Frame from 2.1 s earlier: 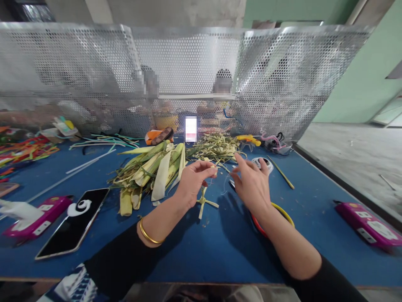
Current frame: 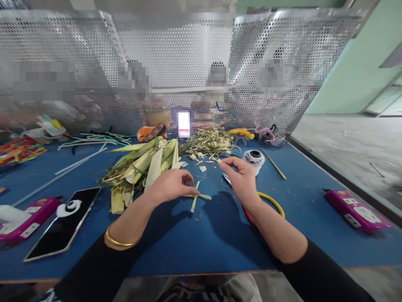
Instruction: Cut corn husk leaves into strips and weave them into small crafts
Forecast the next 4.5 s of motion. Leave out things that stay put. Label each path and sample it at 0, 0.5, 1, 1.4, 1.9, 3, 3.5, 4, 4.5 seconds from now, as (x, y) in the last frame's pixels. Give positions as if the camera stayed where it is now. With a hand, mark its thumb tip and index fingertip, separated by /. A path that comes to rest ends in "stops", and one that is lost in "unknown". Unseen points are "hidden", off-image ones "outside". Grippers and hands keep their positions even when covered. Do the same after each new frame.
cross-shaped corn husk craft: (197, 194) (199, 186) (202, 183) (207, 177) (206, 179) stops
thin white thread: (219, 161) (213, 164) (206, 175) (211, 168) hidden hidden hidden hidden hidden
left hand: (201, 194)/(194, 185) (202, 182)/(198, 187) (206, 178)/(203, 182) (187, 159)/(202, 170) (210, 178)/(211, 175) (207, 177)/(207, 176) (206, 177)/(209, 176) (206, 178)/(211, 178) (207, 179)/(213, 179)
right hand: (220, 163)/(220, 166) (213, 167)/(215, 173) (205, 179)/(206, 180) (210, 170)/(213, 172) (208, 173)/(210, 176) (212, 172)/(208, 175) (208, 177)/(204, 181) (208, 178)/(206, 182) (210, 179)/(210, 182)

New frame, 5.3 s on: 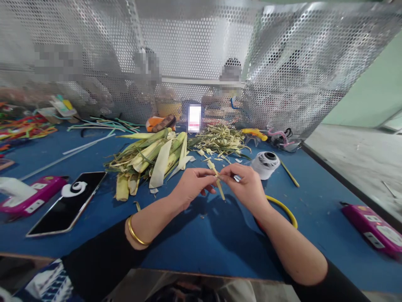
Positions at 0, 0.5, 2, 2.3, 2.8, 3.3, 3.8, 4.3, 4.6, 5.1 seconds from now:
right hand: (220, 175)/(220, 180) (220, 179)/(211, 181) (222, 171)/(223, 177) (221, 171)/(222, 178) (222, 173)/(222, 180) (220, 176)/(216, 167) (221, 177)/(220, 183) (223, 177)/(223, 183) (222, 177)/(223, 184) (222, 179)/(219, 185)

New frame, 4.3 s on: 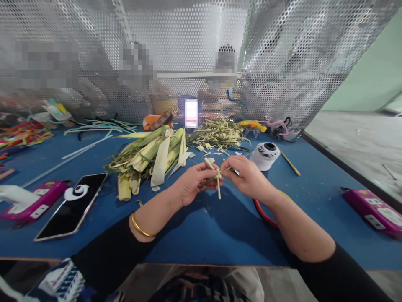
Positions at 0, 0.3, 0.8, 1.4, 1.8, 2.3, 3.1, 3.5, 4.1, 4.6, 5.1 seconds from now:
left hand: (223, 174)/(218, 170) (222, 175)/(216, 173) (219, 177)/(216, 174) (222, 175)/(216, 173) (221, 175)/(217, 172) (218, 177)/(217, 180) (224, 180)/(221, 183) (219, 175)/(217, 178) (228, 178)/(224, 179) (222, 180)/(220, 181) (214, 175)/(215, 179)
right hand: (223, 171)/(223, 177) (222, 171)/(224, 177) (222, 173)/(219, 178) (221, 171)/(220, 176) (222, 172)/(220, 178) (220, 172)/(217, 177) (222, 174)/(224, 180) (221, 171)/(215, 171) (224, 171)/(225, 177) (221, 173)/(221, 177) (223, 170)/(216, 175)

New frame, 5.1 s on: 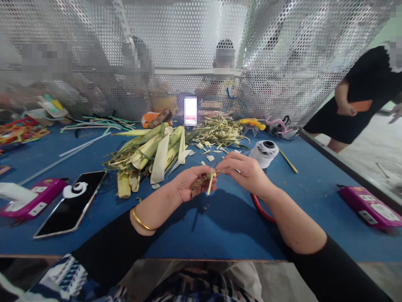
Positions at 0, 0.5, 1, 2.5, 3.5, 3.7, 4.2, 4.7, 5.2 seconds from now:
cross-shaped corn husk craft: (212, 176) (217, 173) (215, 173) (220, 170) (217, 176) (217, 174) (213, 172) (215, 173) (220, 173)
left hand: (213, 172)/(215, 176) (224, 171)/(221, 172) (220, 172)/(220, 174) (226, 168)/(218, 167) (223, 172)/(220, 178) (223, 174)/(221, 178) (215, 171)/(215, 174) (218, 170)/(218, 175) (225, 171)/(223, 176)
right hand: (223, 167)/(216, 172) (222, 165)/(226, 175) (218, 169)/(223, 177) (223, 164)/(225, 169) (223, 168)/(224, 173) (221, 171)/(223, 175) (221, 167)/(214, 169) (223, 165)/(216, 169) (225, 166)/(224, 171)

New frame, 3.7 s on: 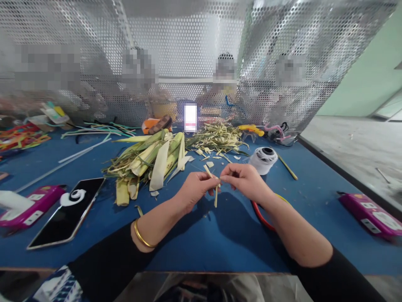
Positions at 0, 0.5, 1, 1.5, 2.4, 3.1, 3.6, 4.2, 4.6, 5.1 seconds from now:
cross-shaped corn husk craft: (217, 182) (213, 179) (215, 180) (220, 181) (211, 180) (209, 177) (207, 174) (212, 175) (215, 180) (209, 176)
thin white thread: hidden hidden hidden hidden (235, 157) (236, 158) (238, 159) (219, 173) (219, 178) (220, 174)
left hand: (223, 182)/(221, 186) (215, 179)/(215, 182) (218, 178)/(218, 182) (225, 179)/(223, 183) (216, 178)/(215, 180) (213, 175)/(213, 179) (210, 171)/(211, 174) (217, 173)/(218, 174) (219, 179)/(220, 181) (214, 174)/(213, 176)
right hand: (221, 179)/(223, 182) (221, 174)/(214, 177) (223, 173)/(216, 177) (224, 173)/(224, 179) (239, 157)/(235, 158) (238, 175)/(237, 179) (235, 154)/(240, 157) (220, 174)/(224, 178) (221, 177)/(223, 181) (222, 173)/(224, 178)

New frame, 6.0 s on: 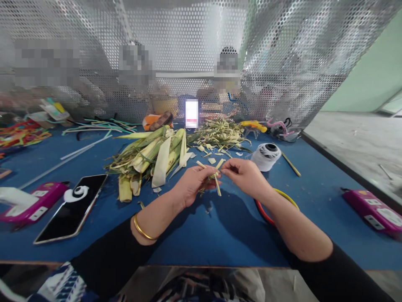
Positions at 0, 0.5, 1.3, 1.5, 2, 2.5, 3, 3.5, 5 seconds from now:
cross-shaped corn husk craft: (215, 173) (212, 170) (222, 182) (216, 172) (212, 170) (215, 183) (220, 179) (210, 167) (219, 180)
left hand: (221, 171)/(219, 174) (216, 166)/(214, 170) (229, 182)/(227, 186) (223, 171)/(220, 173) (216, 168)/(216, 168) (227, 185)/(221, 188) (227, 180)/(222, 172) (216, 167)/(213, 166) (223, 184)/(220, 180)

